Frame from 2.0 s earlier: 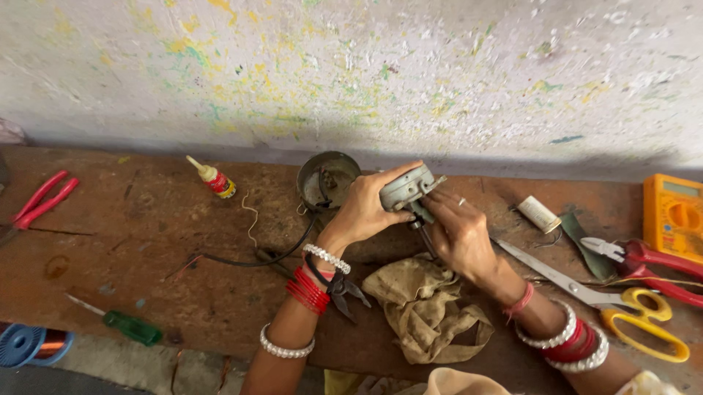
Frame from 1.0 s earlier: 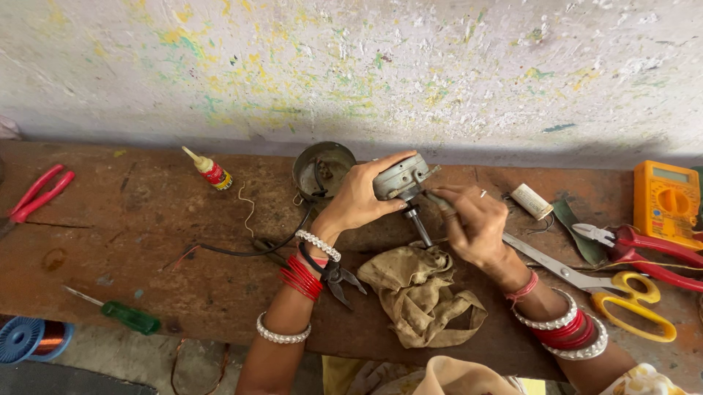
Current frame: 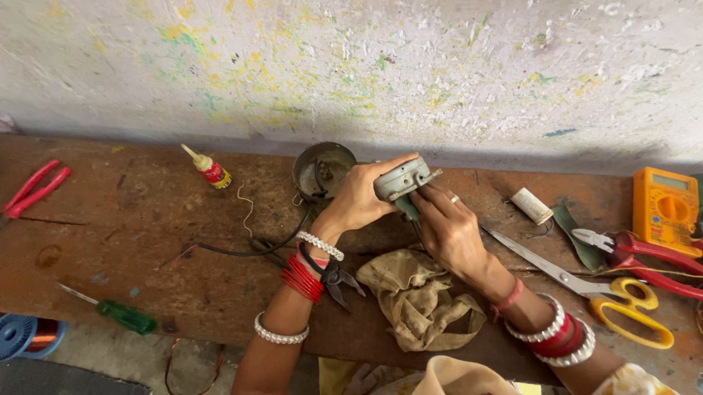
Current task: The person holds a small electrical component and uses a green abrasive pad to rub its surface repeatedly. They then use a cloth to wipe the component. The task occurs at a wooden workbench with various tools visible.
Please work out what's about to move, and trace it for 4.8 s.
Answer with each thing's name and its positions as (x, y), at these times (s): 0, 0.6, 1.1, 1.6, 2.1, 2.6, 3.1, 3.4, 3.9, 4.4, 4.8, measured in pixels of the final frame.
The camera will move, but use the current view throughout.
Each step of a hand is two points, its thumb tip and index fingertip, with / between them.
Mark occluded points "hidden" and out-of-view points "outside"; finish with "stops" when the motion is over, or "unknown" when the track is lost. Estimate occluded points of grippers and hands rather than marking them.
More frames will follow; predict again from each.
green abrasive pad: (408, 206) (412, 211) (408, 205) (409, 208) (409, 210) (408, 207) (488, 169) (467, 180) (434, 195) (407, 200) (407, 202)
right hand: (426, 215)/(415, 193) (429, 214)/(417, 193) (428, 216)/(417, 195) (428, 217)/(417, 194) (428, 217)/(417, 195) (431, 214)/(420, 196) (502, 160)/(492, 157) (476, 178)/(474, 178) (443, 193)/(439, 188) (428, 212)/(416, 191) (425, 215)/(418, 197)

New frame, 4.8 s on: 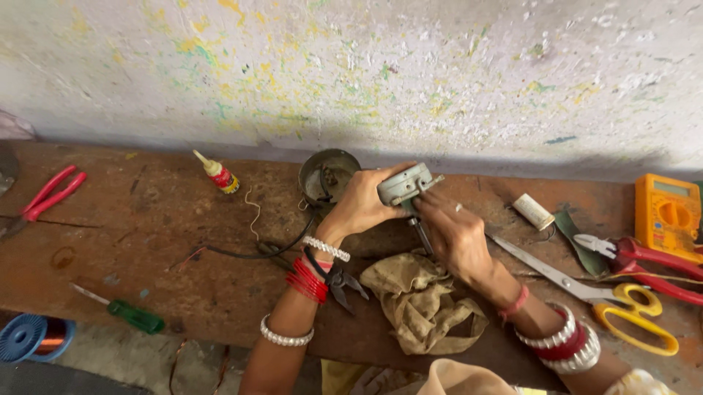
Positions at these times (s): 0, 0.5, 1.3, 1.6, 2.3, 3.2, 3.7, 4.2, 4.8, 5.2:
green abrasive pad: (410, 206) (463, 203) (487, 186) (484, 190) (483, 229) stops
beige cloth rag: (421, 301) (421, 301) (421, 301) (421, 301) (433, 290) (407, 252) (419, 257) (398, 278) (426, 283) (435, 253)
left hand: (411, 216)/(413, 163) (413, 219)/(413, 158) (394, 164)/(389, 159) (397, 165)/(390, 148) (389, 162)/(388, 150) (389, 163)/(388, 151) (392, 164)/(389, 153) (395, 165)/(390, 150) (399, 164)/(393, 151) (402, 165)/(397, 151)
right hand: (427, 219)/(420, 201) (469, 187)/(459, 186) (486, 177)/(491, 162) (491, 183)/(486, 183) (421, 244)/(420, 250) (405, 225)/(416, 215) (427, 244)/(425, 218) (395, 237)/(394, 223) (411, 240)/(409, 225) (447, 218)/(431, 193)

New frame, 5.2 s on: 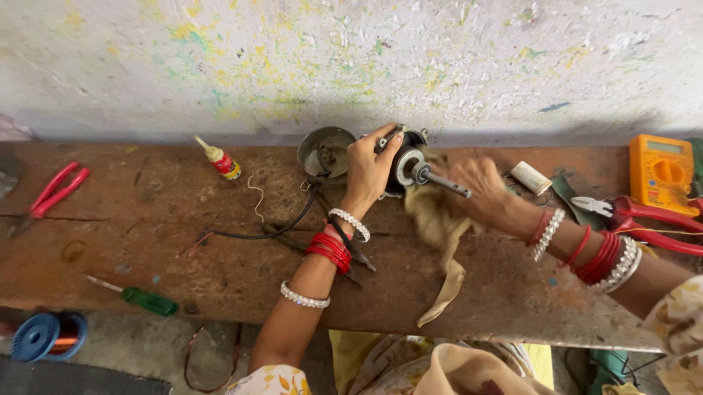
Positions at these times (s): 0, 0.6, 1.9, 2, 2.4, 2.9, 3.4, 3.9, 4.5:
beige cloth rag: (436, 221) (407, 239) (403, 226) (404, 235) (401, 240) (410, 237) (407, 252) (444, 235) (446, 211)
right hand: (446, 189)/(429, 165) (408, 205)/(417, 191) (415, 202)/(406, 189) (421, 206)/(412, 193) (412, 207)/(416, 199) (422, 211)/(421, 201) (401, 217)/(396, 193) (464, 214)/(468, 168) (420, 236)/(421, 227)

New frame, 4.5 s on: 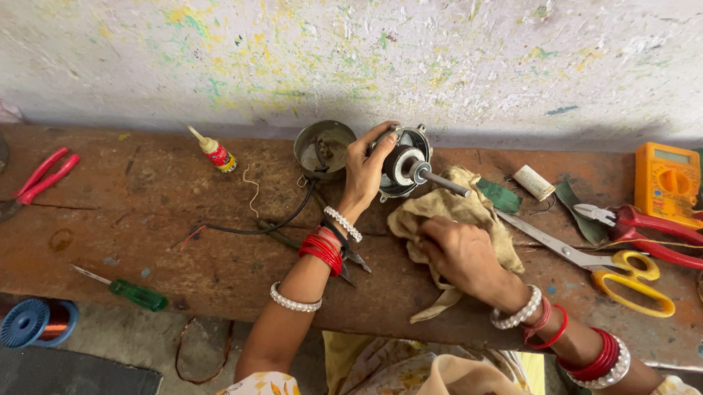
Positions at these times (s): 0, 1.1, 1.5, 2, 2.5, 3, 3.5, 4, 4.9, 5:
beige cloth rag: (450, 217) (456, 210) (457, 213) (461, 199) (456, 203) (458, 202) (455, 205) (467, 198) (455, 216) (453, 215)
right hand: (423, 243)/(424, 234) (404, 227)/(382, 183) (398, 233)/(388, 181) (410, 225)/(394, 188) (399, 236)/(389, 183) (390, 232)/(385, 176) (396, 235)/(381, 176) (416, 211)/(408, 199) (414, 219)/(399, 197) (408, 216)/(400, 207)

